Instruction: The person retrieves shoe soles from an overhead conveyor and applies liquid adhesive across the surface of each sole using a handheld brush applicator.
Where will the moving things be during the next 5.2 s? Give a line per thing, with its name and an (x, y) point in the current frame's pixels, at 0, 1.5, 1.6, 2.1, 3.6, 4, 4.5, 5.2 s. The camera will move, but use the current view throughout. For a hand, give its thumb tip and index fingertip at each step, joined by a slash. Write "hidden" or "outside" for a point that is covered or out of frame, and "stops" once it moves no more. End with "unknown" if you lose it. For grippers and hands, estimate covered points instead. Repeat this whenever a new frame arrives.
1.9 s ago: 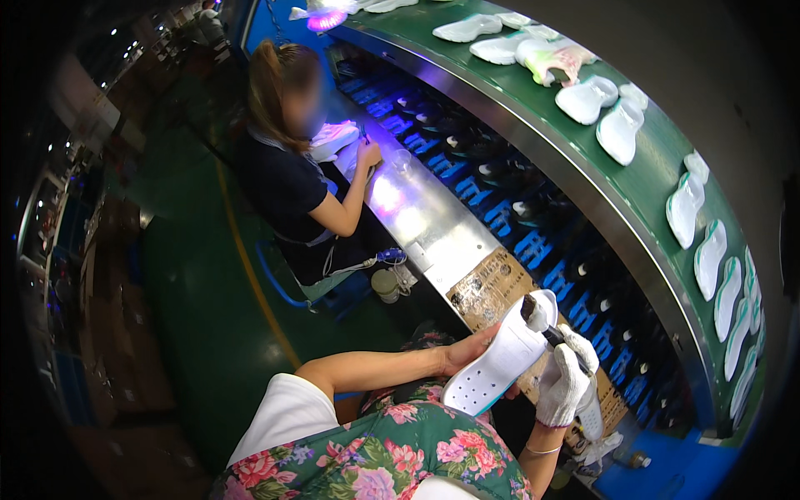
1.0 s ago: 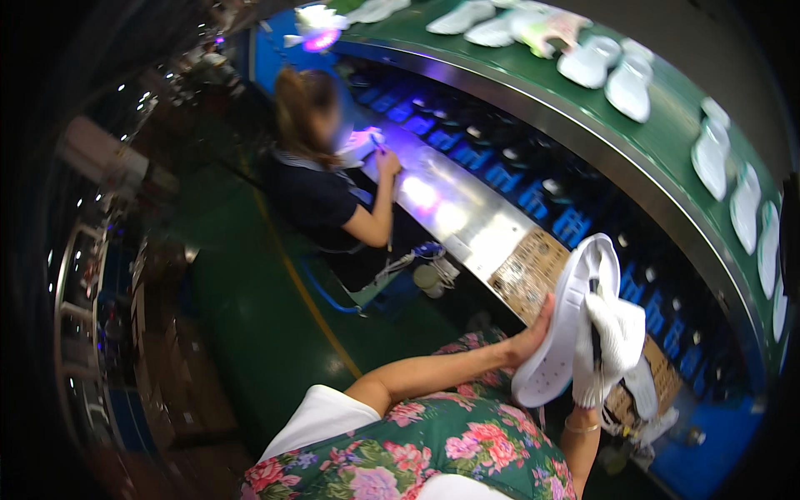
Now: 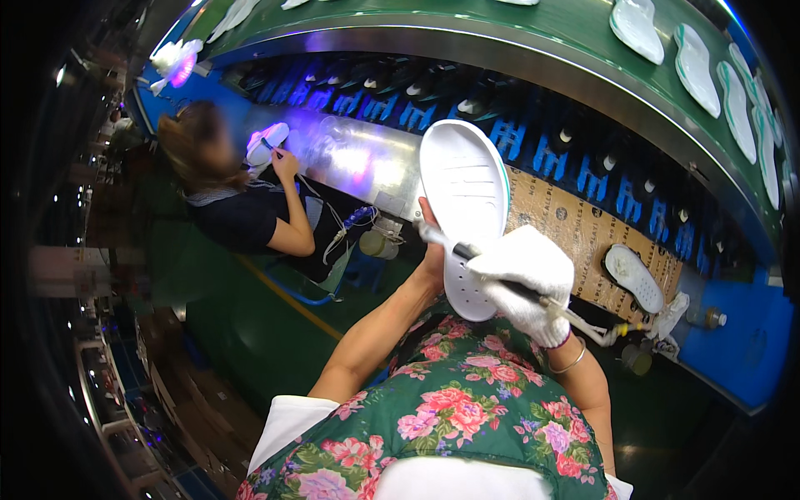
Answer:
white sole with teal trim: (466, 219) (446, 172) (463, 171) (504, 193) (502, 230) (504, 228) (504, 220) (504, 218)
black-handled glue brush with tube: (465, 252) (468, 272) (468, 252) (468, 264) (469, 263) (473, 263) (544, 225) (523, 237)
left hand: (415, 195)/(483, 185) (394, 150)/(482, 157) (409, 141)/(496, 155) (485, 147)/(525, 173) (550, 216)/(528, 216) (552, 204)/(534, 212) (493, 183)/(537, 212) (451, 201)/(505, 194)
right hand: (482, 277)/(479, 270) (472, 287)/(465, 277) (471, 282)/(461, 271) (470, 301)/(467, 286) (482, 286)/(474, 277) (488, 280)/(485, 264) (555, 239)/(559, 224) (532, 256)/(533, 247)

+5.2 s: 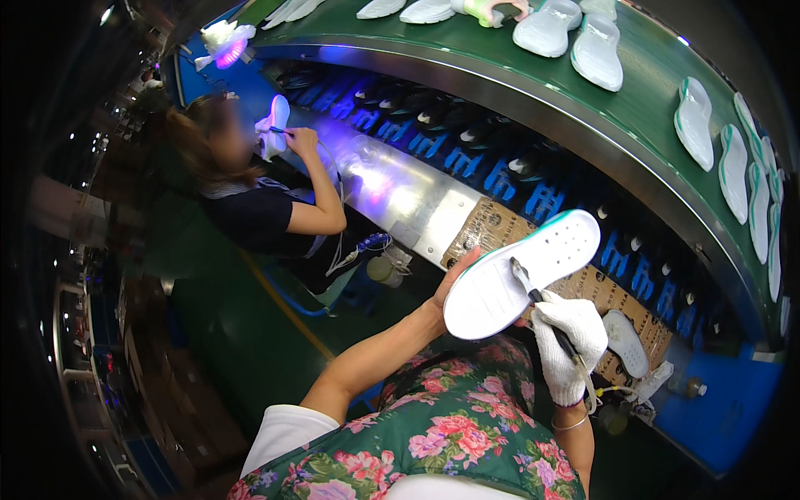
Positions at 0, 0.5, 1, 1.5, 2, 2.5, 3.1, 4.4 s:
white sole with teal trim: (520, 274) (523, 251) (547, 258) (535, 244) (535, 246) (518, 225) (522, 218) (573, 274)
black-handled glue brush with tube: (536, 296) (549, 280) (566, 258) (552, 267) (543, 273) (522, 281) (510, 302) (501, 325)
left hand: (474, 248)/(525, 250) (466, 246)/(553, 249) (513, 275)/(553, 271) (492, 263)/(549, 272) (491, 248)/(552, 251) (465, 233)/(539, 229) (467, 219)/(549, 234) (516, 221)/(564, 259)
right hand: (540, 315)/(545, 308) (548, 311)/(554, 299) (554, 296)/(564, 274) (545, 300)/(561, 284) (538, 304)/(548, 291) (522, 312)/(530, 295) (513, 331)/(513, 322) (506, 355)/(510, 342)

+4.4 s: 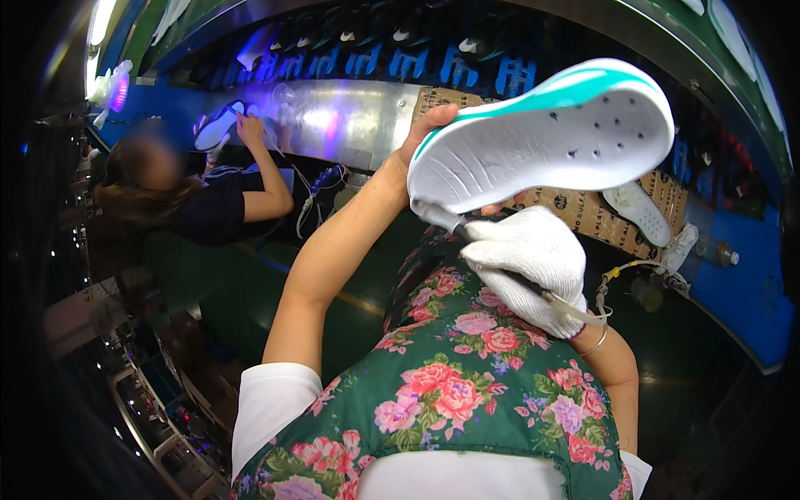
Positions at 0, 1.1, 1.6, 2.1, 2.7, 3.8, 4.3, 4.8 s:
white sole with teal trim: (540, 140) (495, 137) (484, 124) (492, 120) (482, 127) outside stops
black-handled glue brush with tube: (462, 230) (524, 161) (454, 235) (525, 251) (560, 237) (531, 168) (520, 164) (514, 163)
left hand: (444, 98)/(525, 125) (438, 113)/(514, 132) (406, 112)/(495, 126) (405, 127)/(486, 130) (398, 134)/(478, 138) outside outside outside
right hand: (484, 265)/(476, 250) (541, 184)/(540, 172) (470, 261)/(461, 250) (540, 266)/(543, 247) (573, 249)/(579, 227) (548, 171)/(550, 162) (534, 165)/(536, 154) (529, 165)/(531, 154)

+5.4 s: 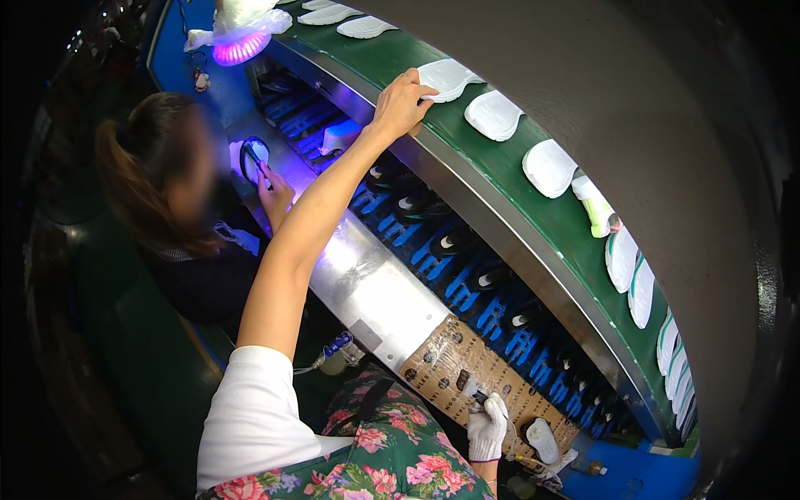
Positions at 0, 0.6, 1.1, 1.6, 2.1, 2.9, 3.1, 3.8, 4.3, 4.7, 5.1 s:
white sole with pink trim: (364, 27) (364, 27) (363, 34) (362, 40) (354, 206) (500, 448) (523, 437) (514, 437) (502, 419) (495, 402) (485, 390)
black-handled glue brush with tube: (480, 397) (483, 393) (489, 398) (480, 393) (490, 398) (528, 431) (538, 429) (538, 425) (507, 425) (473, 441) (461, 449)
left hand: (429, 103)/(434, 95) (444, 100)/(421, 57) (379, 48)/(364, 37) (365, 56)/(360, 49) (257, 219)/(256, 200) (458, 399)/(501, 437) (469, 385)/(521, 421) (476, 402)/(509, 388) (462, 380)/(495, 377) (427, 355)/(487, 395) (418, 338)/(476, 384)
right hand: (489, 404)/(492, 395) (493, 399)/(496, 394) (483, 399)/(488, 388) (494, 393)/(495, 387) (501, 403)/(501, 395) (530, 441)/(538, 428) (536, 443)/(544, 432) (523, 447)/(536, 439) (494, 446)/(504, 443) (471, 455)/(481, 454) (456, 466)/(464, 467)

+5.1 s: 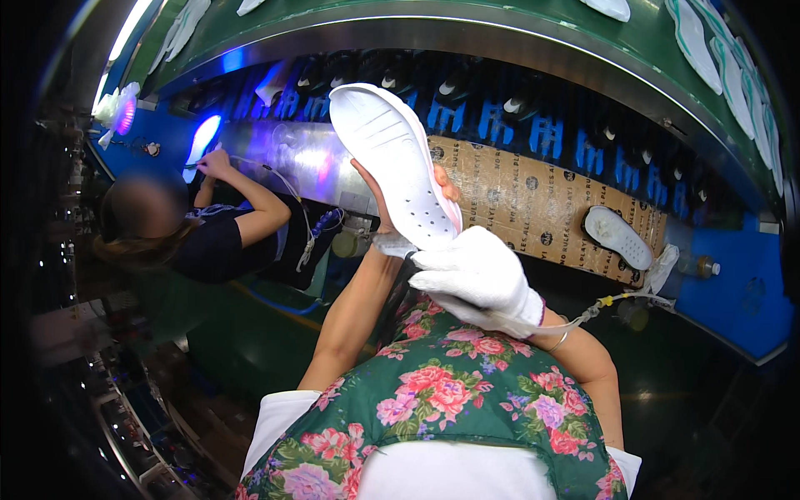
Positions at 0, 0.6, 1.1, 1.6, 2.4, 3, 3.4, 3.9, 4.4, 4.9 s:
white sole with pink trim: (398, 169) (425, 151) (481, 191) (480, 216) (478, 190) (467, 201) (463, 203) (479, 187) (482, 165) (460, 157)
black-handled glue brush with tube: (414, 257) (430, 247) (434, 259) (441, 267) (495, 227) (489, 219) (488, 227) (505, 169) (492, 175) (479, 197)
left hand: (349, 166)/(431, 177) (366, 132)/(459, 141) (472, 147)/(495, 173) (508, 187)/(490, 197) (482, 137)/(506, 175) (452, 201)/(472, 201) (415, 202)/(474, 175) (438, 189)/(508, 172) (450, 181)/(524, 177) (405, 167)/(497, 154)
right hand: (433, 288)/(419, 281) (442, 280)/(431, 268) (450, 291)/(437, 280) (457, 288)/(451, 276) (508, 243)/(508, 225) (498, 235)/(496, 227) (494, 249)/(496, 244) (506, 228)/(504, 193) (498, 212)/(503, 192) (484, 234)/(486, 214)

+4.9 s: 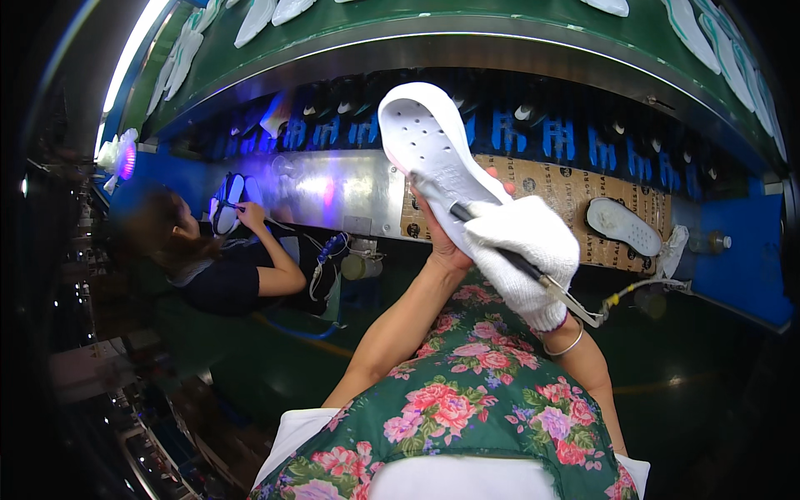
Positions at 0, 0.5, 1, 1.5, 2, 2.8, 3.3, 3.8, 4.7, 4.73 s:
white sole with pink trim: (446, 172) (429, 164) (424, 166) (458, 175) (489, 188) (475, 175) (460, 204) (443, 190) (355, 177) (335, 180)
black-handled glue brush with tube: (461, 212) (453, 233) (451, 261) (455, 266) (450, 270) (438, 280) (485, 213) (434, 281) (497, 233) (501, 227)
left hand: (395, 190)/(482, 165) (384, 183)/(471, 157) (376, 180)/(468, 165) (387, 179)/(472, 168) (430, 172)/(499, 181) (406, 169)/(479, 166) (418, 191)/(473, 187) (391, 181)/(461, 174) (304, 189)/(375, 154) (286, 202)/(358, 157)
right hand: (472, 248)/(469, 229) (462, 269)/(454, 258) (473, 279)/(467, 267) (473, 289)/(467, 279) (469, 302)/(453, 291) (457, 296)/(453, 283) (501, 228)/(498, 216) (458, 291)/(447, 283) (511, 245)/(512, 226) (516, 237)/(518, 219)

